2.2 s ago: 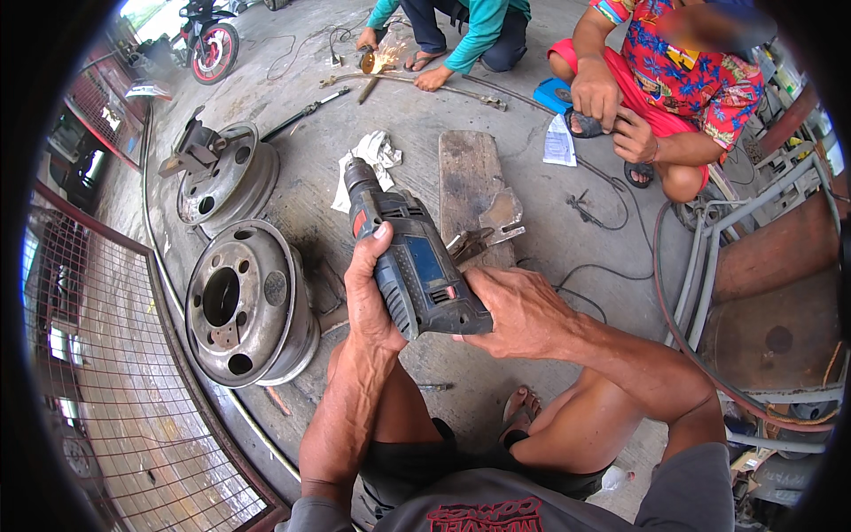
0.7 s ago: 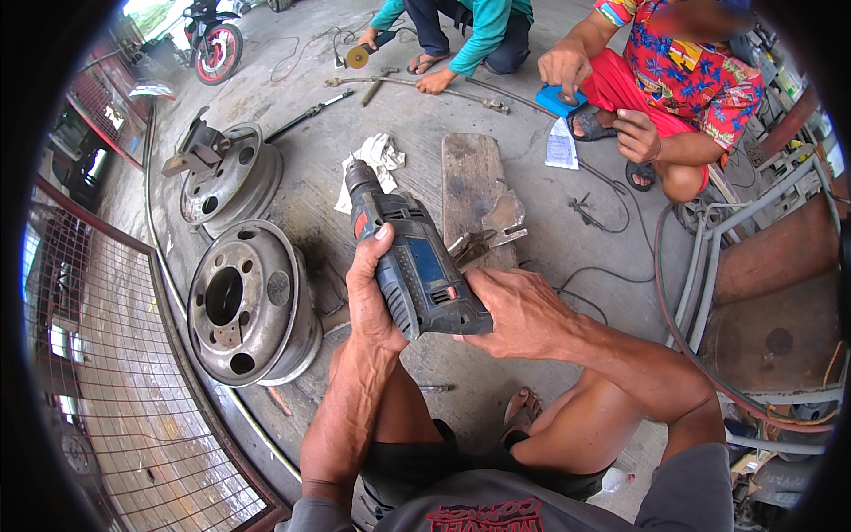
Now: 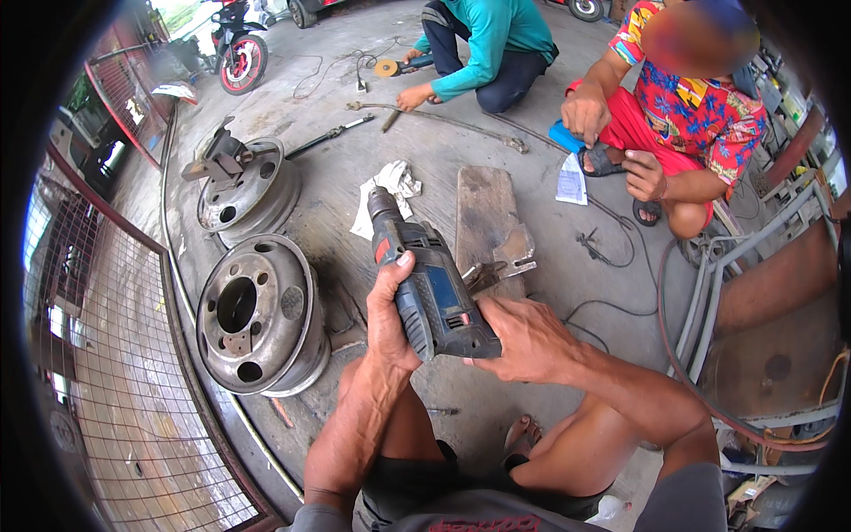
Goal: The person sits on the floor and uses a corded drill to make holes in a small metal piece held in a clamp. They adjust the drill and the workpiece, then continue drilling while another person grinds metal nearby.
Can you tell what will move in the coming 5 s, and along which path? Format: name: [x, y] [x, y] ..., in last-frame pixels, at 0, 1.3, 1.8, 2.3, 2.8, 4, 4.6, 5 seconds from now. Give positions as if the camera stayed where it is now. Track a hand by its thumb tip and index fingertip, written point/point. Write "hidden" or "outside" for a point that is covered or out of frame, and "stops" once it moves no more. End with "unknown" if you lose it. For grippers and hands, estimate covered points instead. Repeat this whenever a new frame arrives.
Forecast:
blue and grey corded drill: [428, 289] [429, 286] [428, 285] [424, 285] [434, 286] [433, 280] [386, 293] [384, 292]
left hand: [401, 256]/[435, 255] [408, 255]/[432, 256] [410, 253]/[433, 256] [406, 254]/[432, 255] [417, 251]/[443, 260] [422, 267]/[440, 269] [363, 280]/[389, 277] [368, 281]/[392, 278]
right hand: [473, 357]/[483, 316] [472, 360]/[479, 317] [471, 362]/[481, 315] [470, 361]/[476, 315] [489, 362]/[487, 311] [477, 356]/[485, 296] [437, 366]/[444, 311] [427, 385]/[442, 300]

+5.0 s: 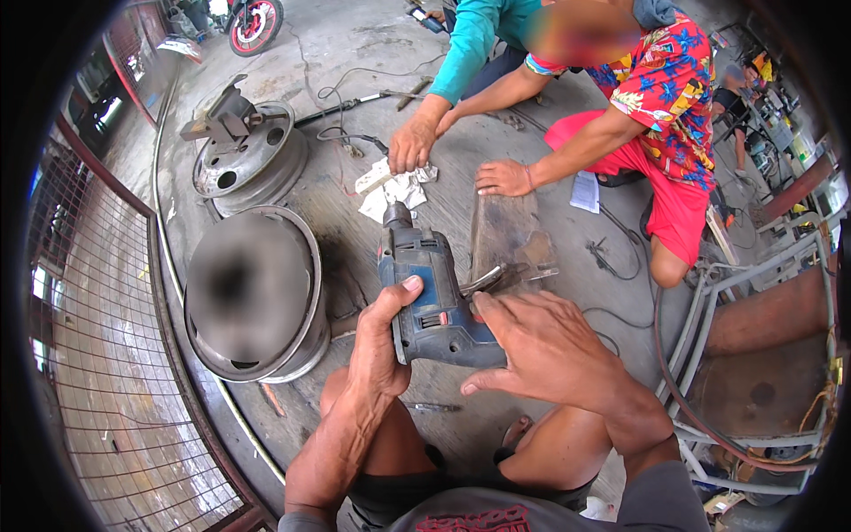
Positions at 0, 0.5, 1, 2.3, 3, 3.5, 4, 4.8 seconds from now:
blue and grey corded drill: [425, 293] [423, 352] [449, 345] [394, 367] [361, 378] [386, 355] [392, 356] [335, 377]
black drill cord with plug: [596, 250] [596, 250] [600, 250] [811, 373] [750, 236] [721, 209] [676, 285] hidden
left hand: [412, 281]/[428, 276] [422, 312]/[438, 311] [466, 340]/[456, 335] [382, 392]/[391, 349] [337, 398]/[352, 365] [362, 372]/[373, 350] [373, 379]/[378, 346] [301, 403]/[310, 366]
right hand: [469, 394]/[486, 305] [654, 308]/[650, 318] [603, 271]/[612, 253] unknown

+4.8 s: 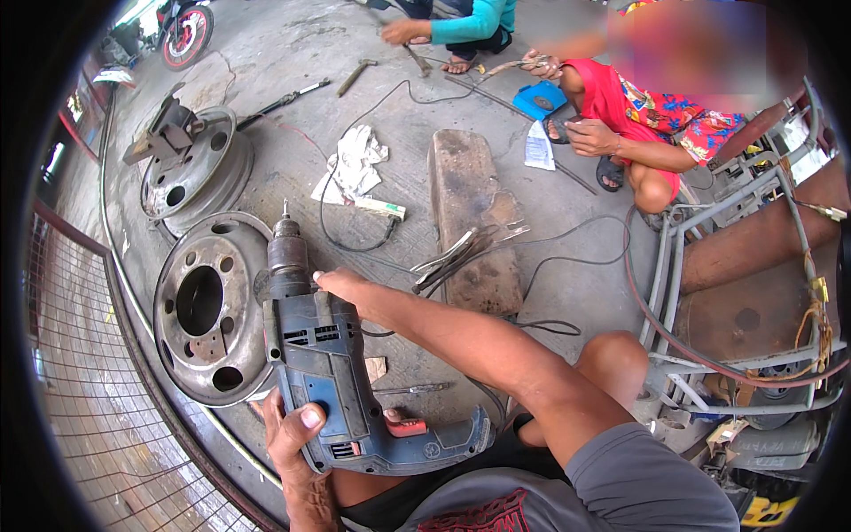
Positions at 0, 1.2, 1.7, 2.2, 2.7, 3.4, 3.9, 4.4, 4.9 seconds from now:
blue and grey corded drill: [326, 372] [320, 375] [402, 316] [581, 273] [579, 299] [571, 307] [585, 300] stops
left hand: [298, 407]/[298, 365] [305, 404]/[285, 376] [426, 334]/[407, 309] [595, 338]/[568, 291] [523, 351]/[497, 305] [534, 292]/[515, 252] [629, 302]/[619, 266] [336, 123]/[314, 133] [388, 194]/[369, 198]
right hand: [313, 271]/[314, 288] [355, 298]/[366, 296] [445, 286]/[467, 308] [582, 267]/[568, 244] [578, 271]/[599, 288] [570, 289]/[596, 292] [727, 280]/[694, 267] [674, 292]/[667, 306] [477, 422]/[484, 405]

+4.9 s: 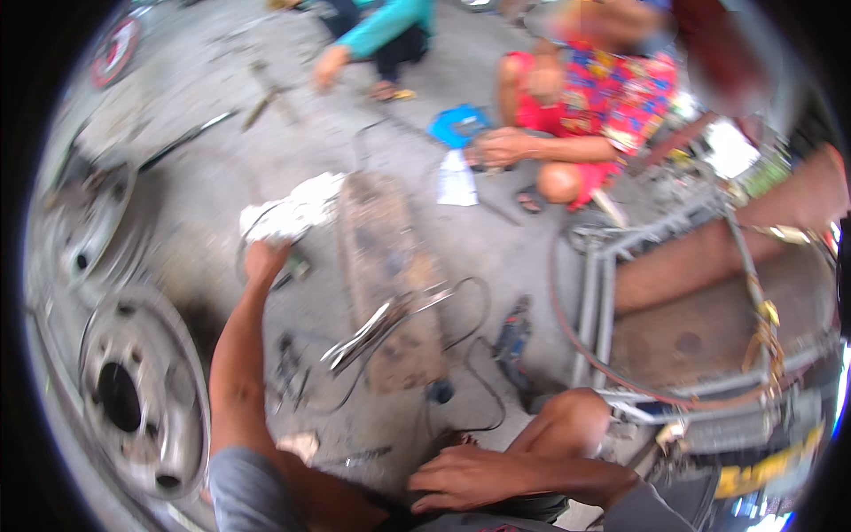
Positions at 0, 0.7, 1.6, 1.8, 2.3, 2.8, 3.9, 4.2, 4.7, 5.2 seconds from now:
black drill cord with plug: [286, 348] [286, 348] [286, 348] [270, 345] [297, 338] [277, 326] [254, 255] [248, 251] stops
white power strip: [287, 266] [226, 267] [237, 285] [233, 282] [248, 282] [239, 283] [236, 273] stops
left hand: [290, 244]/[271, 248] [254, 253]/[253, 245] [274, 329]/[269, 320] [267, 325]/[260, 319] [283, 322]/[275, 315] [260, 312]/[231, 315] [244, 301]/[232, 292] stops
right hand: [420, 510]/[423, 489] [353, 464]/[360, 453] [288, 404]/[292, 397] [268, 386]/[273, 356] [304, 379]/[301, 346] [274, 354]/[289, 333] [254, 265]/[260, 257] [246, 251]/[250, 245] [249, 243]/[252, 239] [248, 243]/[250, 242]

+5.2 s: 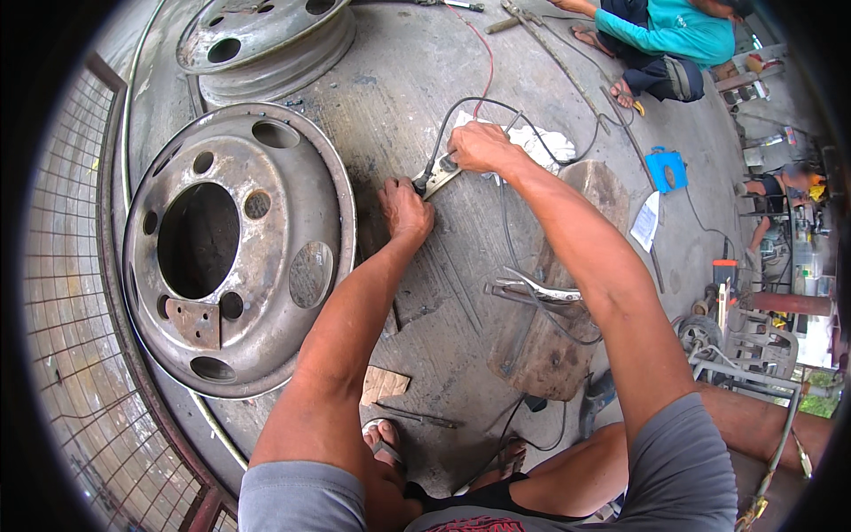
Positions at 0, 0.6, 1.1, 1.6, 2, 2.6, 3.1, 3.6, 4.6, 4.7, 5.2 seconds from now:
locking pliers clamping a metal plate: [541, 293] [541, 293] [541, 293] [541, 293] [518, 238] [511, 241] [516, 244] [516, 238] [502, 291] [484, 309] [454, 301]
left hand: [418, 204]/[409, 189] [415, 204]/[404, 189] [410, 202]/[398, 182] [431, 240]/[419, 227] [514, 309]/[497, 284] [516, 309]/[501, 290] [526, 294]/[514, 287] [535, 306]/[520, 289] [506, 301]/[534, 287] [477, 314]/[507, 302] [445, 302]/[454, 292]
right hand: [462, 155]/[459, 153] [446, 166]/[447, 158] [544, 181]/[543, 150] [685, 388]/[691, 373] [598, 435]/[603, 427] [594, 324]/[605, 298] [608, 317]/[603, 309] [488, 423]/[487, 420] [582, 422]/[579, 409] [600, 417]/[597, 406] [587, 403]/[595, 400]

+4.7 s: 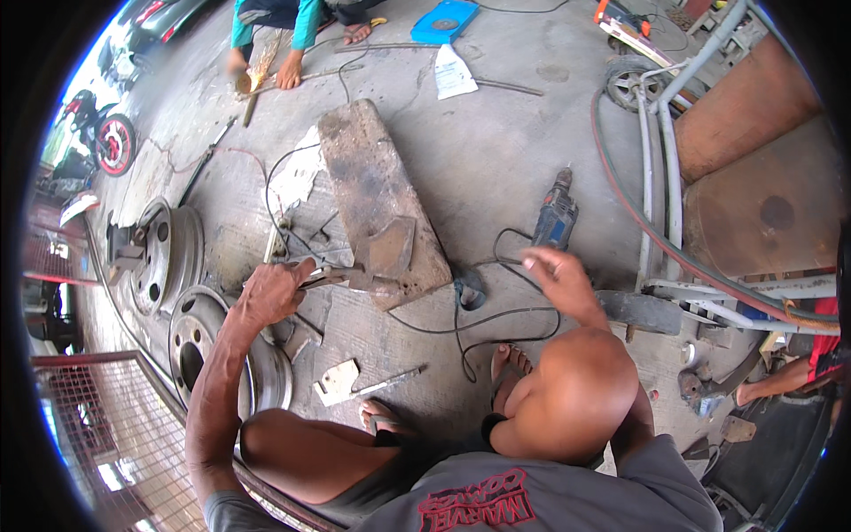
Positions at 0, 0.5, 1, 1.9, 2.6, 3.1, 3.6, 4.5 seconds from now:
blue and grey corded drill: [555, 219] [559, 220] [557, 224] [596, 179] hidden [547, 138] [517, 222] [526, 246]
locking pliers clamping a metal plate: [354, 275] [354, 286] [351, 286] [365, 288] [366, 290] [359, 293] [368, 303] [373, 305]
left hand: [292, 293]/[302, 270] [307, 298]/[310, 288] [314, 300]/[305, 288] [326, 306]/[318, 298] [331, 305]/[322, 296] [322, 312]/[318, 313] [332, 325]/[329, 330] [343, 338]/[343, 340]
right hand: [528, 262]/[523, 253] [560, 253]/[576, 242] [549, 280]/[571, 251] [597, 200]/[595, 206] [791, 260]/[768, 148] [561, 246]/[567, 190] [535, 283]/[536, 281] [535, 302]/[534, 305]

